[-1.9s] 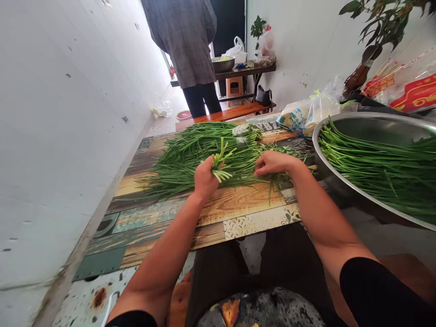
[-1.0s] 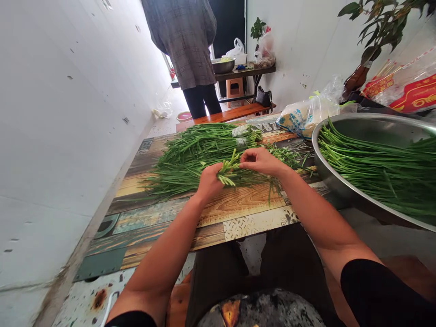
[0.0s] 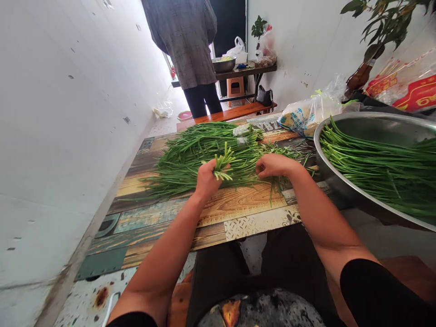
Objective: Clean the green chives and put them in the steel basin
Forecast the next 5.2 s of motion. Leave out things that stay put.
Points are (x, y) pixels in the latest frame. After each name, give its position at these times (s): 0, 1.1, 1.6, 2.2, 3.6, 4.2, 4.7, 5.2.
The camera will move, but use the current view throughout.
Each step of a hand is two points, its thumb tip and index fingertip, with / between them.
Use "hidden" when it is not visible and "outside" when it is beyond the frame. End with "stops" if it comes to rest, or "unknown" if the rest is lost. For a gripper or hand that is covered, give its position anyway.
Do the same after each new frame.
bunch of green chives: (220, 167) (209, 160) (221, 164) (220, 162) (220, 162) (221, 161) (222, 162) (225, 168)
left hand: (227, 167)/(228, 168) (219, 158)/(221, 161) (229, 168)/(228, 168) (228, 166)/(228, 165) (228, 166)/(228, 165) (228, 166)/(228, 165) (227, 166)/(227, 168) (230, 168)/(233, 167)
right hand: (260, 177)/(261, 177) (247, 150)/(253, 150) (246, 145)/(249, 146) (232, 157)/(235, 165) unknown

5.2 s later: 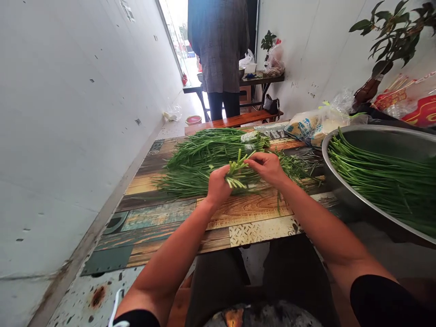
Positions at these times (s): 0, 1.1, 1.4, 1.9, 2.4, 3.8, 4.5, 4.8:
left hand: (238, 173)/(241, 173) (238, 171)/(238, 174) (238, 172)/(238, 175) (239, 172)/(239, 175) (239, 172)/(238, 174) (243, 179)/(241, 181) stops
right hand: (244, 159)/(247, 165) (256, 148)/(254, 153) (265, 144)/(270, 147) (256, 158)/(259, 162) (267, 152)/(263, 151) (256, 156)/(253, 165) (253, 149)/(252, 160) (255, 154)/(255, 160)

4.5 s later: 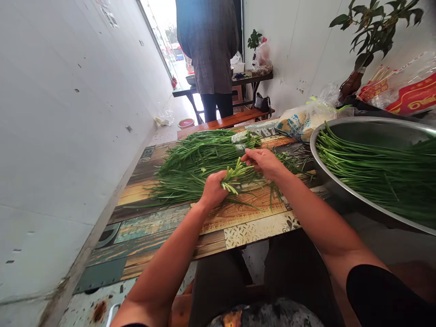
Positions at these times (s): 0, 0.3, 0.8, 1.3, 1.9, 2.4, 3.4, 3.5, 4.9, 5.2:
bunch of green chives: (231, 178) (231, 178) (228, 176) (229, 179) (229, 184) (223, 180) (225, 176) (225, 175) (221, 172) (222, 173)
left hand: (232, 182)/(234, 183) (231, 182)/(231, 185) (232, 178)/(230, 183) (232, 178)/(234, 178) (234, 179)/(236, 175) (227, 175)/(227, 169) (232, 177)/(232, 176) stops
right hand: (241, 149)/(242, 161) (244, 154)/(246, 160) (250, 151)/(250, 160) (248, 168)/(252, 174) (249, 167)/(253, 173) (247, 171)/(253, 169) (242, 164)/(249, 167) (243, 159)/(251, 164) (236, 160)/(241, 161) (236, 164)/(244, 165)

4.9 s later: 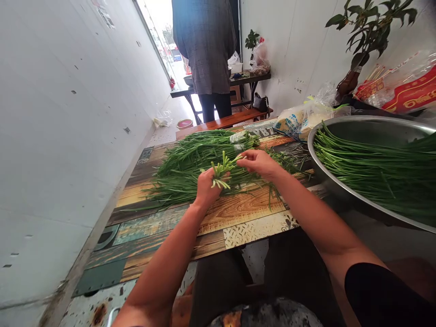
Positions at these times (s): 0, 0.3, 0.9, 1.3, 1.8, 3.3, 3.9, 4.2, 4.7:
right hand: (234, 160)/(240, 161) (234, 164)/(242, 165) (243, 153)/(249, 163) (241, 157)/(248, 163) (259, 165)/(259, 166) (247, 155)/(241, 149) (236, 159)/(236, 163) (248, 142)/(249, 150) (238, 167)/(235, 149)

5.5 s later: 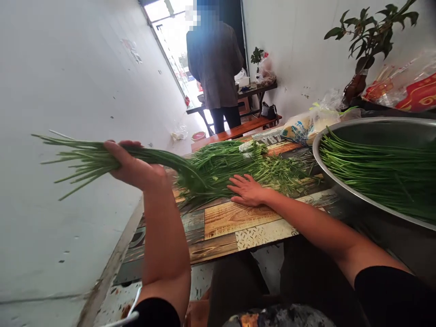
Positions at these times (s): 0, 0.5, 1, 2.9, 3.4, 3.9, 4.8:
bunch of green chives: (133, 156) (156, 148) (242, 184) (385, 161) (418, 151) (398, 155) hidden
left hand: (109, 142)/(121, 145) (201, 142)/(201, 138) (262, 191)/(273, 191) (244, 182)/(240, 170) (243, 181)/(239, 170) (244, 182)/(240, 171) (247, 189)/(245, 184)
right hand: (231, 199)/(228, 187) (231, 198)/(227, 186) (237, 176)/(232, 167) (348, 161)/(338, 152) (377, 147)/(374, 145) (372, 147)/(375, 140) (250, 185)/(253, 184)

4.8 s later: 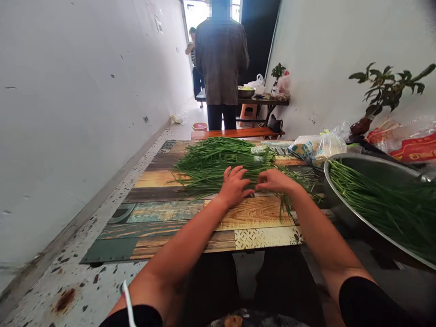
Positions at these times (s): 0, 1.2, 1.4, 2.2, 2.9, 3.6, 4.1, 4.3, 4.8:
single green chive stalk: hidden hidden hidden hidden (253, 174) (280, 129) (247, 171) stops
left hand: (253, 190)/(250, 184) (252, 184)/(253, 182) (248, 180)/(248, 180) (258, 191)/(258, 192) (252, 178)/(250, 175) (226, 166)/(222, 151) (245, 172)/(246, 167) (246, 174)/(247, 170) (249, 175)/(249, 172)
right hand: (256, 186)/(259, 187) (261, 180)/(260, 184) (268, 165)/(266, 169) (269, 169)/(269, 174) (270, 168)/(269, 169) (314, 142)/(303, 143) (264, 163)/(254, 167) (266, 162)/(255, 168) (258, 169)/(257, 170)

